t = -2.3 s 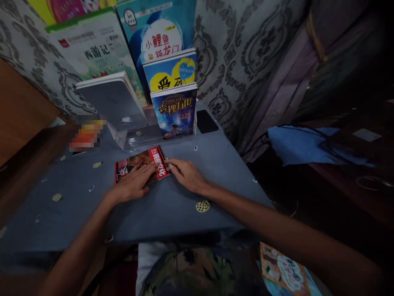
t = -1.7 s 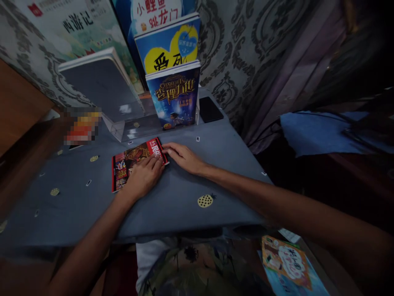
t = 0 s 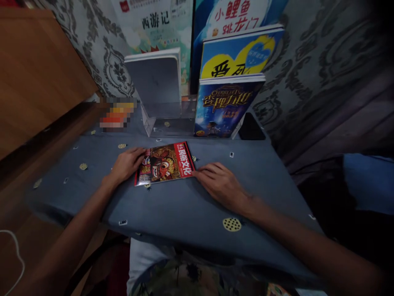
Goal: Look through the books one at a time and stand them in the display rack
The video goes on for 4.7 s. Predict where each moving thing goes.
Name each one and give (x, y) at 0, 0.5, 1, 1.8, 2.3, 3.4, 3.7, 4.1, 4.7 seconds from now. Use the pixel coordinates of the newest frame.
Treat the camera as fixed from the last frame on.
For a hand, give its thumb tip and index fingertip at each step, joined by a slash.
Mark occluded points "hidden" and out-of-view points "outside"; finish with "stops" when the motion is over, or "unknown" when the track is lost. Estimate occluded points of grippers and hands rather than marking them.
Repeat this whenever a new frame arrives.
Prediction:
red folk culture book with mask cover: (165, 163) (170, 176) (170, 174) (171, 169) (173, 167) (176, 167) (175, 166) (174, 169) (171, 168)
left hand: (145, 154)/(147, 151) (147, 173)/(142, 177) (149, 180)/(143, 184) (154, 197)/(158, 183) (186, 200)/(189, 192) (188, 196)/(190, 189) (185, 182)/(192, 175) (188, 152)/(192, 147) (167, 152)/(169, 147)
right hand: (199, 176)/(193, 177) (201, 170)/(191, 167) (194, 194)/(180, 182) (204, 196)/(185, 189) (205, 188)/(190, 174) (206, 192)/(191, 181) (204, 194)/(190, 185) (204, 195)/(190, 190) (185, 158)/(181, 153)

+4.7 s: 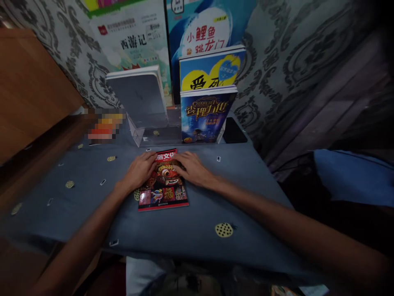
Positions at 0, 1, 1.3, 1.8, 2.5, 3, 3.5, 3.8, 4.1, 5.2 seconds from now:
red folk culture book with mask cover: (162, 178) (160, 178) (159, 178) (144, 188) (142, 186) (143, 188) (150, 199) (162, 197) (162, 198) (146, 230)
left hand: (156, 162)/(159, 157) (147, 165)/(150, 158) (147, 164)/(149, 161) (158, 184)/(156, 174) (150, 195)/(148, 195) (146, 182)/(140, 171) (148, 178)/(141, 169) (153, 180)/(148, 173) (152, 180)/(151, 168) (130, 199)/(143, 194)
right hand: (174, 167)/(170, 162) (158, 227)/(147, 203) (173, 194)/(169, 175) (168, 210)/(157, 201) (180, 179)/(171, 167) (174, 188)/(166, 185) (175, 185)/(168, 177) (162, 184)/(158, 174) (163, 186)/(162, 170) (178, 248)/(157, 236)

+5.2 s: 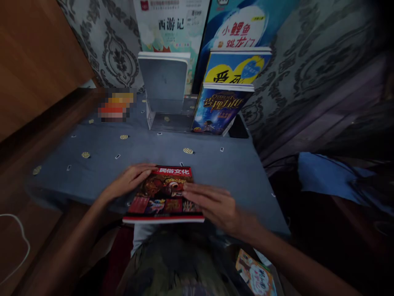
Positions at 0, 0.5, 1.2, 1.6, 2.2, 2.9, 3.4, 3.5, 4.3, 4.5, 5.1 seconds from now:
red folk culture book with mask cover: (165, 193) (174, 147) (170, 162) (171, 162) (172, 160) (171, 161) (175, 186) (176, 191) (176, 129) (171, 131) (165, 114)
left hand: (150, 170)/(158, 169) (159, 162)/(157, 151) (164, 152)/(164, 142) (165, 151)/(164, 142) (178, 173)/(186, 166) (147, 188)/(158, 175) (148, 214)/(160, 201) (147, 210)/(162, 202) (157, 124)/(163, 124) (152, 121)/(161, 124) (145, 106)/(156, 109)
right hand: (194, 204)/(179, 195) (191, 129)/(199, 141) (170, 150)/(165, 141) (173, 151)/(169, 141) (186, 150)/(180, 142) (186, 153)/(179, 146) (194, 228)/(179, 190) (197, 228)/(180, 197) (193, 130)/(188, 128) (188, 129)/(183, 130) (179, 115)/(177, 108)

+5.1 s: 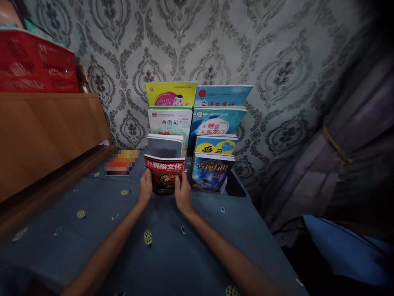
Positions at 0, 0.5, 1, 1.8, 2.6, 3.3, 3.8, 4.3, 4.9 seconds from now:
red folk culture book with mask cover: (164, 175) (163, 179) (163, 174) (162, 145) (166, 146) (165, 145) (165, 147) (166, 151) (167, 152)
left hand: (148, 169)/(157, 169) (149, 174)/(156, 175) (148, 170)/(154, 172) (147, 144)/(147, 151) (150, 146)/(151, 153) (150, 147)/(151, 150) (151, 147)/(153, 152) (152, 151)/(153, 146) (152, 152)/(154, 147)
right hand: (177, 177)/(175, 170) (176, 184)/(176, 174) (176, 182)/(176, 174) (180, 155)/(179, 145) (182, 153)/(178, 149) (180, 155)/(178, 147) (179, 156)/(181, 144) (177, 158)/(182, 147) (176, 159)/(181, 144)

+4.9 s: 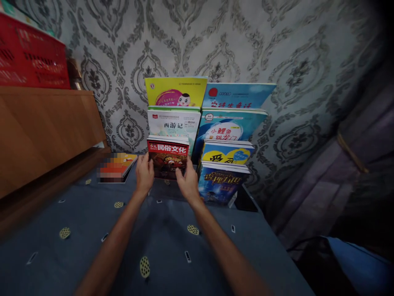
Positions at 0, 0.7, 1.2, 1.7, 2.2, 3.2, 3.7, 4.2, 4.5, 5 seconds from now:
orange and yellow book: (118, 166) (118, 166) (118, 166) (118, 166) (118, 166) (117, 165) (116, 166) (115, 178) (114, 187) (116, 192)
left hand: (151, 159)/(154, 152) (152, 143)/(151, 132) (151, 144)/(145, 134) (150, 146)/(152, 140) (147, 150)/(148, 144) (122, 173)/(118, 173) (123, 180)/(121, 174) unknown
right hand: (178, 168)/(184, 151) (178, 168)/(185, 150) (177, 169)/(186, 151) (176, 168)/(184, 152) (176, 171)/(185, 154) (175, 228)/(172, 208) (174, 229)/(170, 212) (172, 229)/(167, 217) stops

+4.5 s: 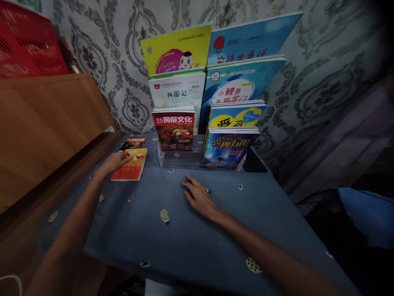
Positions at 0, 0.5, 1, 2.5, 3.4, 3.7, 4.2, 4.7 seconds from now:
orange and yellow book: (130, 164) (134, 169) (137, 189) (168, 215) (181, 207) (196, 198) stops
left hand: (131, 159)/(130, 158) (131, 163)/(129, 158) (135, 181)/(136, 172) (176, 214)/(175, 194) (177, 232)/(172, 200) (193, 219)/(189, 191) (149, 193)/(143, 181) (222, 220)/(217, 198)
right hand: (186, 191)/(180, 184) (185, 192)/(180, 184) (185, 191)/(179, 183) (175, 205)/(175, 187) (207, 193)/(203, 180) (235, 190)/(230, 179) (234, 192)/(228, 181) (231, 191)/(219, 184)

